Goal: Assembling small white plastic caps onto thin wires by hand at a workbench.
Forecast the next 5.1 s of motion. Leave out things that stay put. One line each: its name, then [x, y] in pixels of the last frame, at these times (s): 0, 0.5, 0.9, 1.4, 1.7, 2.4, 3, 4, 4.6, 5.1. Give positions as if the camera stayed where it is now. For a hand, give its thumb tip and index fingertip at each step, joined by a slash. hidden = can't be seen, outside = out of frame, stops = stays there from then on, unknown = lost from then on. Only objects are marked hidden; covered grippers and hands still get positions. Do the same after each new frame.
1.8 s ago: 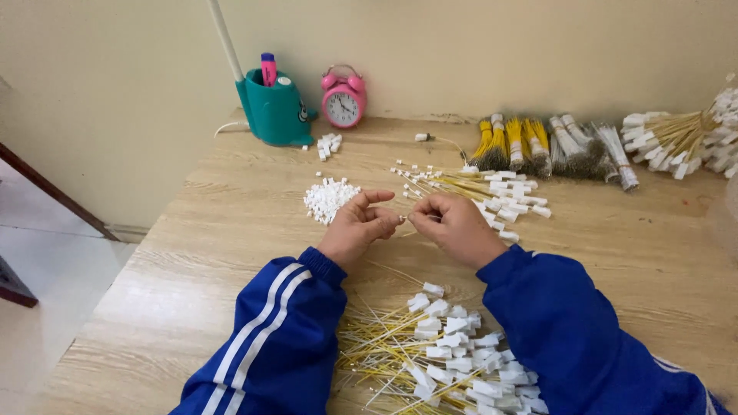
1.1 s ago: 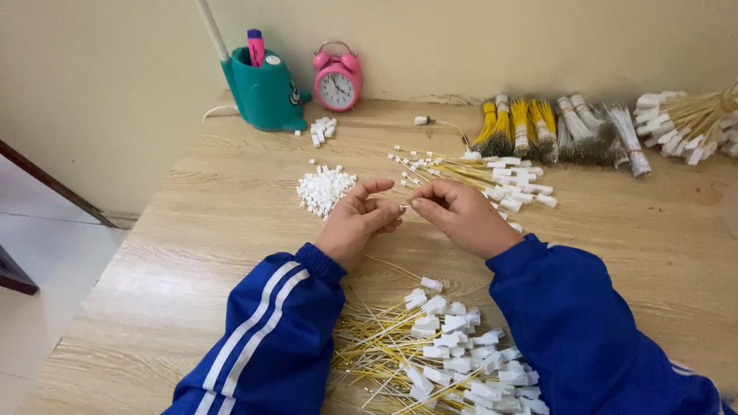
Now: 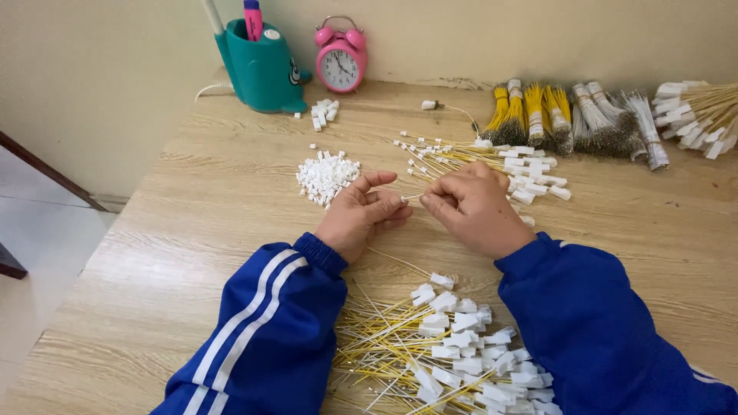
yellow and white wire pair with white connector: [421, 271] [421, 271] [421, 271] [421, 271] [421, 271] [421, 271] [421, 271] [421, 271] [418, 271] [448, 218]
left hand: [399, 200]/[393, 177] [399, 201]/[395, 179] [399, 201]/[394, 178] [400, 202]/[395, 180] [400, 204]/[396, 182] [399, 201]/[395, 179] [399, 202]/[396, 180] [403, 201]/[395, 177] [397, 198]/[397, 177] [394, 184]/[400, 178]
right hand: [424, 199]/[424, 205] [424, 198]/[428, 208] [424, 201]/[430, 212] [424, 200]/[432, 210] [427, 197]/[432, 212] [422, 199]/[428, 209] [423, 199]/[429, 208] [419, 199]/[423, 206] [431, 288]/[443, 277] [480, 231]/[486, 230]

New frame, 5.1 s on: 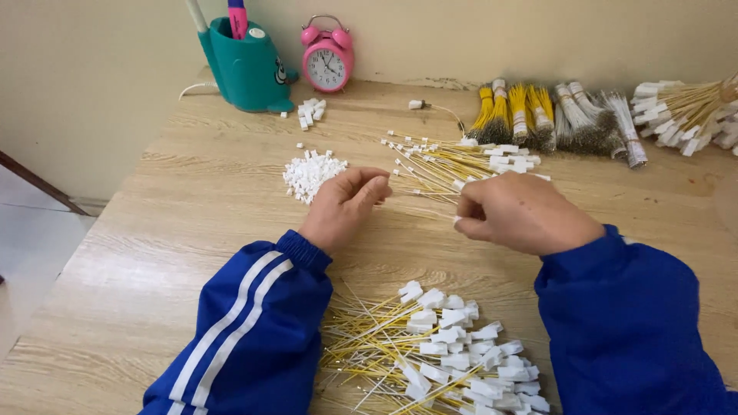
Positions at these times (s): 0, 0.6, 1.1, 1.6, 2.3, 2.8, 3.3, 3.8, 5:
yellow and white wire pair with white connector: [436, 213] [436, 200] [425, 195] stops
left hand: [382, 181]/[388, 175] [381, 192]/[385, 180] [392, 201]/[394, 185] [373, 169]/[375, 154] [340, 203]/[340, 192] [378, 190]/[377, 184] [384, 193]/[387, 183] [386, 193]/[389, 184] [389, 191]/[395, 189]
right hand: [468, 226]/[474, 225] [479, 213]/[489, 208] [420, 199]/[420, 196] [418, 197]/[417, 206] [416, 201]/[416, 205] [414, 199]/[415, 204] [413, 206]/[411, 200] [416, 201]/[416, 197] [417, 196]/[416, 199]

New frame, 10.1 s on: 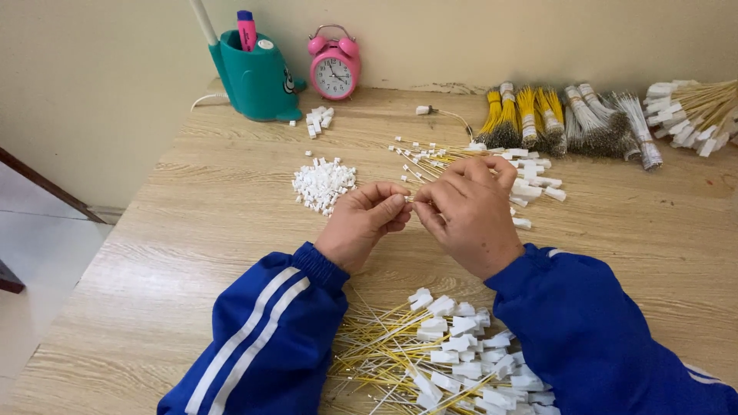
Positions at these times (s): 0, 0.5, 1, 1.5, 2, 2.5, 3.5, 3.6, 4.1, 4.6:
yellow and white wire pair with white connector: [429, 203] [429, 210] [454, 225] [454, 225] [454, 225] [454, 225] [454, 225] [454, 225] hidden hidden
yellow and white wire pair with white connector: hidden [392, 311] [392, 311] [398, 306] [420, 225] [441, 202] [447, 202] [444, 189] [433, 192] [434, 167]
left hand: [404, 197]/[407, 191] [399, 200]/[400, 193] [405, 209]/[403, 187] [401, 212]/[403, 194] [392, 185]/[417, 199] [416, 249]/[419, 249] [399, 265]/[401, 263] [395, 265]/[397, 265] [430, 272]/[428, 266] [393, 203]/[394, 197]
right hand: [418, 194]/[421, 201] [422, 215]/[419, 205] [418, 309]/[419, 293] [424, 310]/[426, 295] [450, 197]/[444, 194] [477, 164]/[474, 161] [479, 178]/[472, 175] [483, 164]/[476, 161] [459, 184]/[455, 189] [476, 166]/[473, 163]

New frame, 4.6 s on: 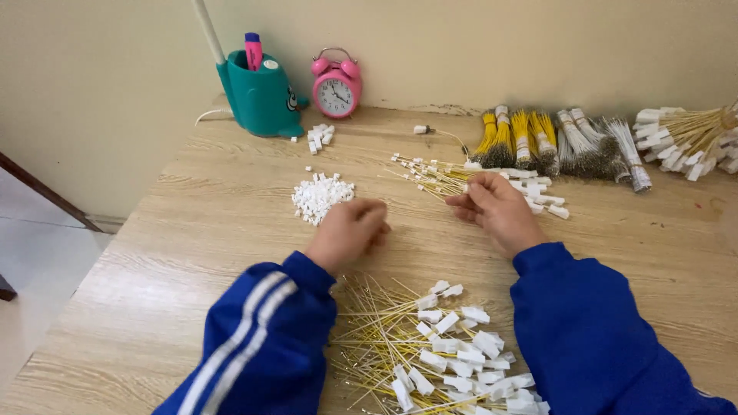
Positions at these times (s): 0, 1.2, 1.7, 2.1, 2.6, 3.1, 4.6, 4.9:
yellow and white wire pair with white connector: [432, 184] [422, 197] [419, 203] [419, 209] [409, 225] [414, 222] [427, 216] [427, 217]
left hand: [392, 219]/[392, 212] [370, 202]/[376, 206] [368, 202]/[374, 209] [374, 208]/[378, 218] [395, 217]/[395, 220] [399, 224]/[399, 221] [392, 212]/[394, 199] [395, 216]/[398, 203]
right hand: [473, 184]/[470, 181] [469, 190]/[466, 185] [464, 200]/[459, 190] [456, 214]/[452, 207] [406, 223]/[400, 225] [410, 223]/[408, 221] [423, 216]/[421, 211] [421, 219]/[420, 215]

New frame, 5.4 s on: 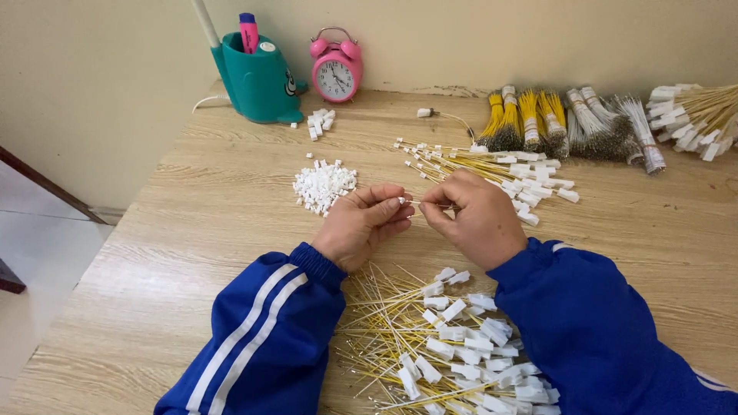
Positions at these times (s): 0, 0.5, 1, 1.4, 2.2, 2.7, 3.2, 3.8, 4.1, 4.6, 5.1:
yellow and white wire pair with white connector: hidden hidden hidden hidden hidden hidden [416, 289] [416, 289] [413, 289] [395, 293] [439, 205]
yellow and white wire pair with white connector: hidden hidden hidden hidden hidden hidden [432, 290] [432, 290] [430, 288] [424, 231] [457, 225]
left hand: [399, 202]/[401, 190] [400, 201]/[402, 190] [404, 204]/[406, 191] [405, 206]/[408, 193] [400, 204]/[400, 186] [404, 205]/[402, 187] [410, 209]/[408, 191] [392, 204]/[394, 187] [384, 204]/[392, 188] [396, 204]/[403, 193] [377, 177]/[427, 206]
right hand: [424, 201]/[426, 204] [427, 200]/[428, 207] [428, 202]/[428, 207] [425, 202]/[422, 203] [424, 201]/[426, 206] [426, 201]/[429, 207] [424, 201]/[428, 210] [441, 223]/[437, 216] [449, 287]/[447, 273] [434, 282]/[430, 275] [491, 199]/[484, 195]

